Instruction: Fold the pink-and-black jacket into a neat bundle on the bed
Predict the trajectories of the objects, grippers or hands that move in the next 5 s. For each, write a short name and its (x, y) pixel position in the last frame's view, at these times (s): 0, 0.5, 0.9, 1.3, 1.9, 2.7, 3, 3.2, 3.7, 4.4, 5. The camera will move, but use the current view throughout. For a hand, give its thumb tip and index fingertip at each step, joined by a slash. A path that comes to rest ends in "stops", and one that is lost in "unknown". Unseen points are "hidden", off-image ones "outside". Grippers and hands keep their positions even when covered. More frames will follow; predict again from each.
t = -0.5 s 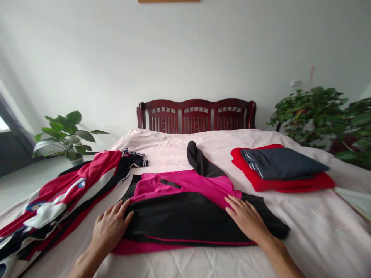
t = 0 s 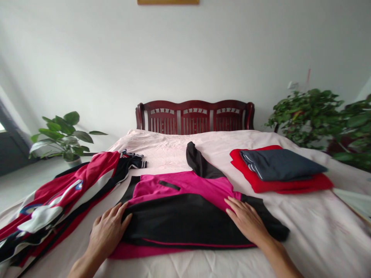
left hand: (128, 213)/(128, 202) (127, 214)/(128, 202) (127, 214)/(128, 202) (128, 214)/(128, 202) (127, 214)/(128, 202) (127, 216)/(128, 202) (128, 217)/(131, 201) (128, 220)/(132, 204) (144, 182)/(143, 185) (144, 182)/(145, 176) (132, 192)/(136, 195)
right hand: (228, 210)/(224, 200) (228, 209)/(224, 200) (228, 209)/(224, 200) (228, 210)/(224, 200) (228, 210)/(224, 200) (201, 198)/(202, 192) (204, 203)/(203, 199) (204, 204)/(203, 202) (213, 176)/(211, 175) (207, 169)/(212, 167) (221, 173)/(219, 170)

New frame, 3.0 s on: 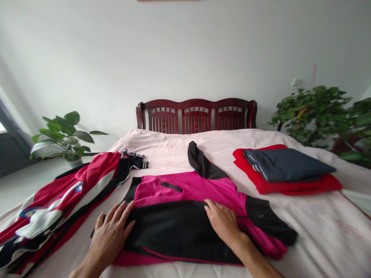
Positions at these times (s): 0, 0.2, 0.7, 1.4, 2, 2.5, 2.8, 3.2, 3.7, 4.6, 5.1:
left hand: (130, 220)/(132, 203) (129, 223)/(133, 207) (146, 184)/(144, 187) (145, 183)/(147, 177) (133, 194)/(137, 197) (135, 198)/(142, 192) (142, 190)/(145, 189) (142, 189)/(154, 183) (177, 176)/(176, 178) (157, 182)/(159, 179) (151, 186)/(153, 177)
right hand: (208, 205)/(206, 201) (208, 207)/(206, 204) (216, 177)/(214, 176) (209, 169)/(214, 167) (224, 173)/(222, 171) (223, 176)/(226, 181) (213, 170)/(214, 171) (218, 173)/(213, 171) (213, 177)/(197, 168) (211, 170)/(209, 169) (218, 184)/(217, 185)

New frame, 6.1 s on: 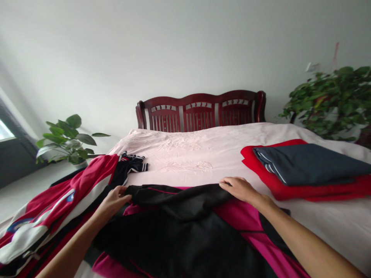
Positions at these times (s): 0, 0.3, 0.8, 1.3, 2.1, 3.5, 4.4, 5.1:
left hand: (132, 194)/(129, 190) (132, 181)/(129, 185) (129, 183)/(128, 179) (126, 188)/(130, 184) (133, 203)/(138, 194) (105, 228)/(110, 222) (135, 232)/(143, 220) (128, 230)/(135, 218)
right hand: (221, 183)/(220, 185) (221, 183)/(222, 189) (203, 204)/(197, 193) (210, 207)/(201, 209) (226, 202)/(225, 188) outside (204, 239)/(194, 216) (224, 240)/(219, 217)

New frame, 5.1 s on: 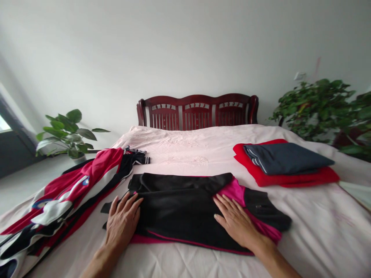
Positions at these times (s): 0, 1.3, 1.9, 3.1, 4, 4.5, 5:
right hand: (216, 215)/(213, 199) (227, 210)/(222, 199) stops

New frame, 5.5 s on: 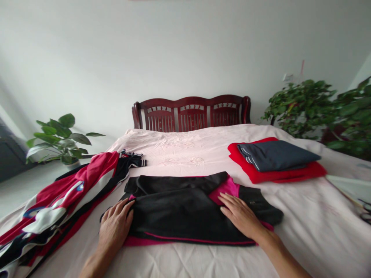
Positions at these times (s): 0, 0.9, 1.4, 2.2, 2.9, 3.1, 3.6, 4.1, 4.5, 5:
left hand: (130, 209)/(134, 201) (131, 210)/(134, 200) (131, 209)/(134, 201) (131, 209)/(134, 201) (108, 204)/(108, 198) (102, 204)/(102, 205) (112, 204)/(113, 205) (111, 205)/(109, 202) (120, 206)/(112, 201) (123, 205)/(118, 208)

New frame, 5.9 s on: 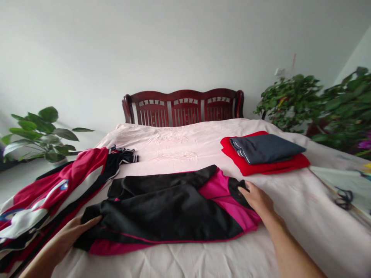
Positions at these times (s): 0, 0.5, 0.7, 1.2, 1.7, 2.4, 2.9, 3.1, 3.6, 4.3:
left hand: (104, 213)/(94, 213) (119, 211)/(123, 203) (138, 217)/(142, 208) (137, 217)/(140, 208) (136, 220)/(140, 209) (104, 209)/(110, 205) (90, 205)/(84, 208) (97, 207)/(89, 205) (95, 211)/(92, 208) (103, 205)/(100, 208)
right hand: (241, 186)/(243, 182) (247, 202)/(237, 198) (260, 229)/(242, 212) (260, 219)/(242, 205) (262, 223)/(241, 207) (206, 216)/(199, 198) (207, 213)/(199, 197) (207, 213)/(200, 198) (207, 213)/(200, 198) (202, 204)/(195, 192)

